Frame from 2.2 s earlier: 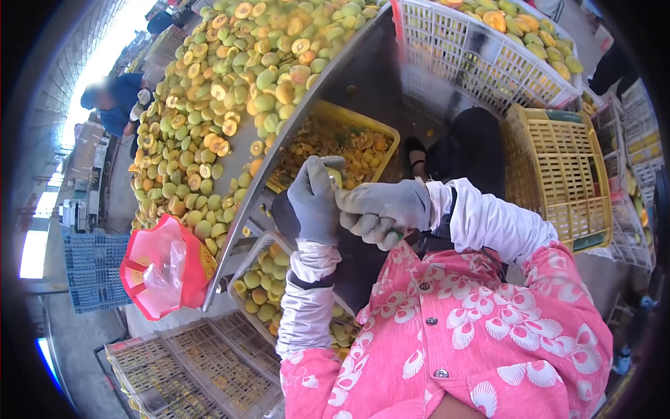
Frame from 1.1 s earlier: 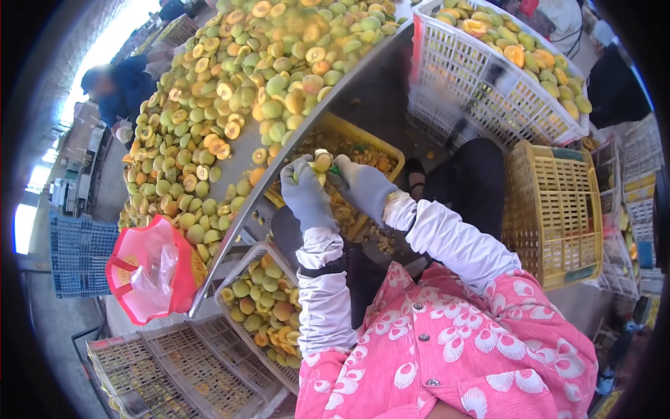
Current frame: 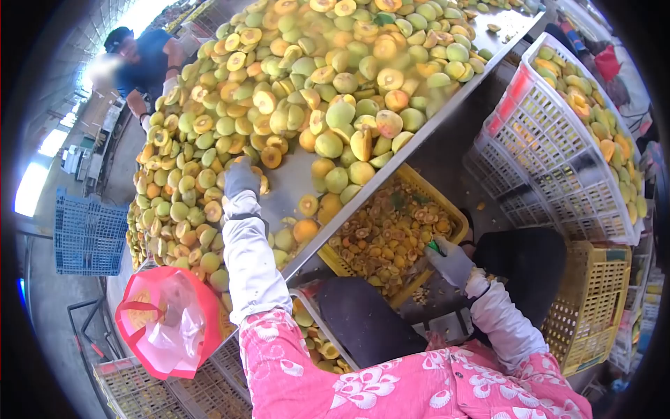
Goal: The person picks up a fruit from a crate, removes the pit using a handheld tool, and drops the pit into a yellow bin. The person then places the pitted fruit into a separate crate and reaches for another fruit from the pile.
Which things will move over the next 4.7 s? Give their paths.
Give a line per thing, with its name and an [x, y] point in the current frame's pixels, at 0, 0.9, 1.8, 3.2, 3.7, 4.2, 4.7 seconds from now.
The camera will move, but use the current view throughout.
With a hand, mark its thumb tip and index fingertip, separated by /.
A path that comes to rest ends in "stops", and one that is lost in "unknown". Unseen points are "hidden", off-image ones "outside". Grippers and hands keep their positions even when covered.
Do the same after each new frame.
green-handled pitting tool: [432, 245] [410, 336] [434, 331] [416, 285] [426, 265] [438, 251] [431, 274]
orange peach half: hidden [406, 342] [427, 301] [400, 307] hidden hidden hidden
left hand: [256, 176]/[248, 165] [369, 352]/[410, 312] [406, 280]/[443, 291] [395, 304]/[389, 294] [303, 369]/[297, 368] [343, 151]/[336, 134] [302, 190]/[286, 171]
right hand: [426, 250]/[429, 252] [409, 350]/[412, 334] [437, 325]/[443, 358] [421, 299]/[427, 288] [423, 271]/[428, 262] [430, 259]/[434, 252] [427, 284]/[428, 275]

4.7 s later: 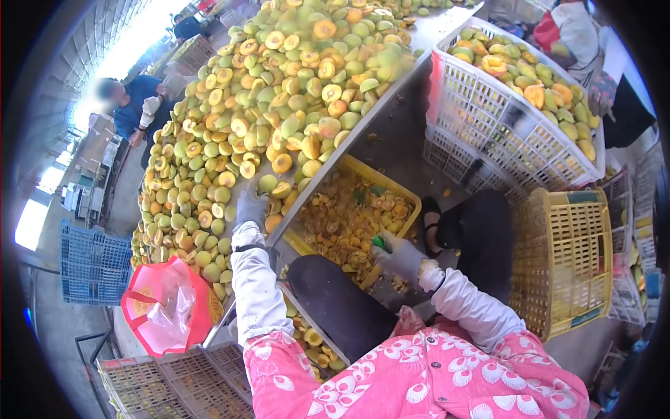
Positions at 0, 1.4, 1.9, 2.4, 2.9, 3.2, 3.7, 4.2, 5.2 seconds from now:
green-handled pitting tool: [378, 241] [386, 271] [389, 280] [376, 246] [359, 229] [378, 250] [361, 249] [374, 236] [374, 230]
yellow peach half: hidden [382, 258] [385, 255] [336, 233] [350, 239] [345, 253] [328, 278] hidden hidden
left hand: [269, 188]/[257, 176] [352, 240]/[383, 233] [369, 240]/[383, 237] [318, 227]/[345, 214] [337, 235]/[345, 223] [339, 249]/[337, 234] [328, 271]/[319, 264] [322, 357]/[314, 352] [306, 400]/[300, 401]
right hand: [374, 248]/[378, 244] [383, 279]/[379, 291] [391, 286]/[395, 318] [380, 253]/[378, 279] [362, 239]/[352, 238] [377, 262]/[377, 256] [363, 260]/[368, 251] [366, 243]/[375, 241] [370, 237]/[372, 236]

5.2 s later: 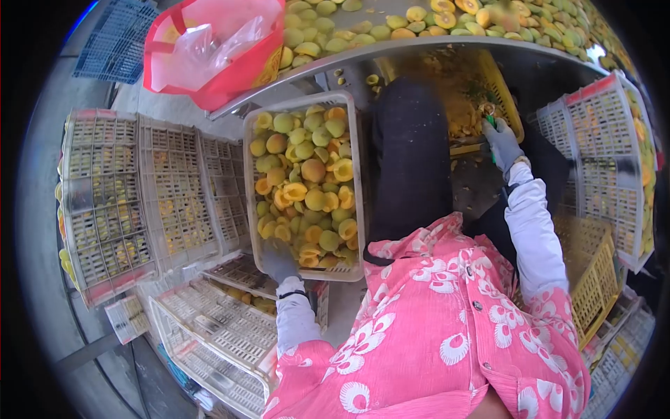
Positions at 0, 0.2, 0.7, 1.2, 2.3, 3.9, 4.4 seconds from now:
green-handled pitting tool: [490, 119] [493, 114] [510, 101] [501, 119] [492, 126] hidden [533, 120]
yellow peach half: hidden hidden hidden hidden outside hidden [524, 113]
left hand: [282, 238]/[272, 237] [295, 215]/[275, 207] [279, 204]/[269, 200] [431, 9]/outside [456, 6]/[445, 6] unknown
right hand: [483, 121]/[482, 123] [484, 118]/[485, 119] [503, 110]/[511, 102] [499, 124]/[503, 124] [491, 131]/[492, 131] unknown

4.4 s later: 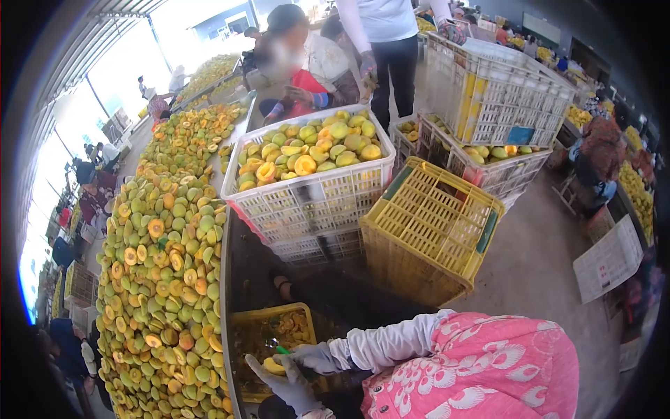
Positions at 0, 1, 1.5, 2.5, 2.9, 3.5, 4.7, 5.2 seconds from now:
green-handled pitting tool: [280, 349] [286, 372] [286, 384] [281, 391] [277, 380] [261, 366] [303, 356] [300, 349]
yellow peach half: [275, 366] [271, 376] [267, 388] [277, 381] [264, 367] [254, 374] hidden hidden
left hand: [282, 360]/[250, 356] [249, 387]/[258, 361] [242, 404]/[253, 374] [246, 375]/[275, 365] [237, 367]/[263, 352] [233, 378]/[243, 370] outside [183, 376]/[179, 383]
right hand: [286, 364]/[278, 368] [291, 381]/[300, 381] [289, 391]/[293, 386] [285, 392]/[313, 404] [272, 371]/[289, 383] [268, 372]/[269, 364] [301, 361]/[309, 353] [298, 358]/[303, 352]

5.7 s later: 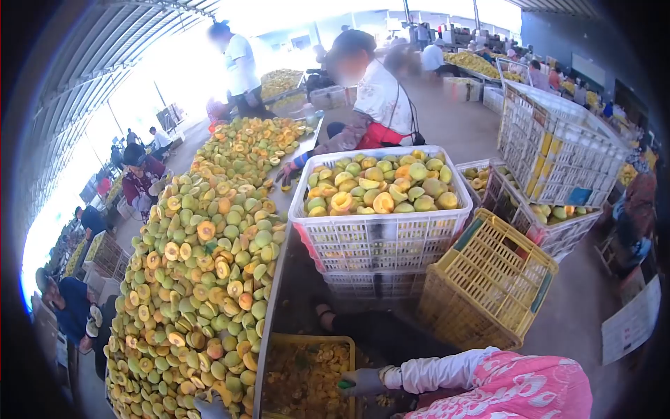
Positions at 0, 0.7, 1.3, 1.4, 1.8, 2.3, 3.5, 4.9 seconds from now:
green-handled pitting tool: [344, 383] [322, 389] [326, 402] [326, 406] outside [336, 414] [308, 383] [341, 379]
yellow peach half: hidden [300, 386] [309, 403] [310, 405] [311, 394] [313, 397] [291, 409] hidden
left hand: [213, 391]/[194, 388] [304, 386]/[291, 374] [283, 409]/[295, 389] [283, 408]/[297, 390] [296, 388]/[305, 383] [283, 392]/[308, 378] [292, 404]/[288, 408] [195, 357]/[181, 351]
right hand: [341, 392]/[343, 386] [327, 399]/[327, 396] [327, 410]/[326, 405] [327, 413]/outside [331, 407]/outside [327, 401]/outside [318, 381]/[319, 377] [342, 384]/[342, 378]

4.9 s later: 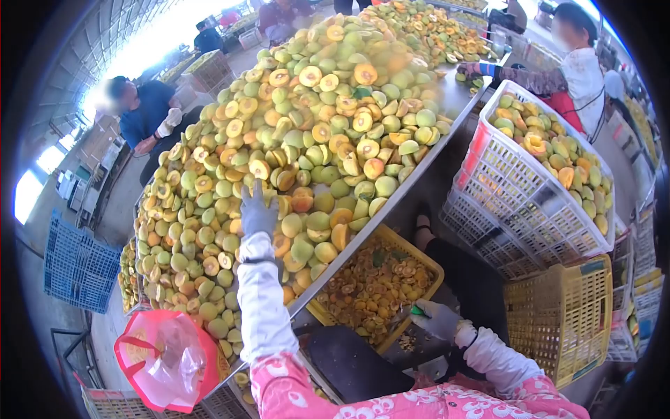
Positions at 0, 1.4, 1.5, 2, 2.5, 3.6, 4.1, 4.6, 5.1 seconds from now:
green-handled pitting tool: [416, 310] [400, 349] [398, 351] [396, 358] [419, 374] [414, 297] [407, 311] [377, 305] [419, 304]
large orange peach half: hidden [381, 345] [382, 347] [384, 349] [408, 348] [363, 294] [387, 316] [365, 319] [282, 391]
left hand: [274, 200]/[260, 185] [345, 348]/[377, 311] [345, 350]/[380, 317] [356, 355]/[378, 320] [410, 336]/[413, 325] [366, 294]/[358, 281] [366, 311]/[387, 302] [346, 313]/[364, 306] [266, 395]/[278, 381]
right hand: [413, 317]/[416, 309] [398, 361]/[409, 351] [396, 365]/[408, 353] [388, 376]/[383, 367] [416, 384]/[415, 399] [412, 301]/[409, 304] [408, 323]/[416, 315] [391, 315]/[390, 305] [416, 306]/[425, 301]

